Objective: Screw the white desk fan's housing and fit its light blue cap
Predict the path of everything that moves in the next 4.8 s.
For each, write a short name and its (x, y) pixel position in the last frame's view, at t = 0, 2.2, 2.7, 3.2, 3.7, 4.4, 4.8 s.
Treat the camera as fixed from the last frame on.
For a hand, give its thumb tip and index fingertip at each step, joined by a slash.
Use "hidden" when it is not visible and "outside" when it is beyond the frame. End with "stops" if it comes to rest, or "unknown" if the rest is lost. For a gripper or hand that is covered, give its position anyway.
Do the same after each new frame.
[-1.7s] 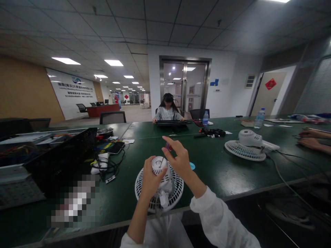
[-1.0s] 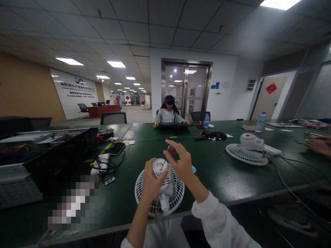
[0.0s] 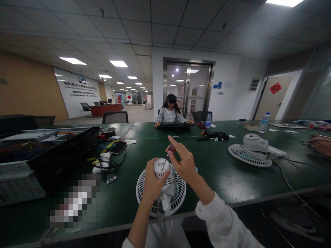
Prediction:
right hand: (170, 152)/(166, 136) (171, 150)/(165, 134) (168, 150)/(164, 138) (168, 151)/(164, 143) (168, 151)/(164, 141) stops

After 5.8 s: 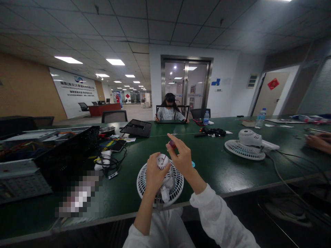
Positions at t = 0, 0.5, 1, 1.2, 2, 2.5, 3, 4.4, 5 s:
small screwdriver with purple handle: (170, 147) (174, 146) (186, 144) (184, 155) (182, 165) stops
light blue round cap: (192, 165) (192, 165) (192, 165) (189, 161) (179, 150) (159, 161) stops
right hand: (168, 145)/(166, 133) (175, 143)/(175, 134) (189, 142)/(190, 136) (184, 155)/(182, 155) (183, 150)/(178, 148) (162, 158)/(157, 160) (160, 159)/(156, 159) stops

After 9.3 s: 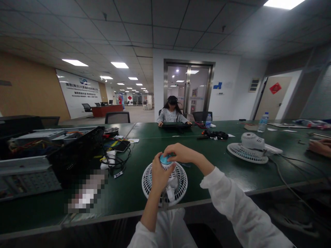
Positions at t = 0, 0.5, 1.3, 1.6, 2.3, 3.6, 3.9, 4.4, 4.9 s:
right hand: (168, 162)/(163, 159) (164, 157)/(164, 153) (171, 160)/(164, 160) (168, 161)/(164, 157) (169, 159)/(163, 158) (166, 158)/(165, 157) (168, 156)/(165, 152) (166, 153)/(165, 152) (168, 162)/(164, 159)

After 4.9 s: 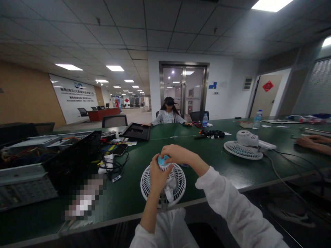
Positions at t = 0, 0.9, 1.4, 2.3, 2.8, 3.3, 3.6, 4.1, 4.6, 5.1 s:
right hand: (165, 163)/(161, 160) (166, 158)/(161, 157) (161, 158)/(162, 154) (165, 163)/(161, 160) (160, 159)/(161, 157) (162, 153)/(162, 154) (166, 163)/(162, 159) (162, 155)/(161, 152) (167, 162)/(161, 159) (163, 158)/(161, 155)

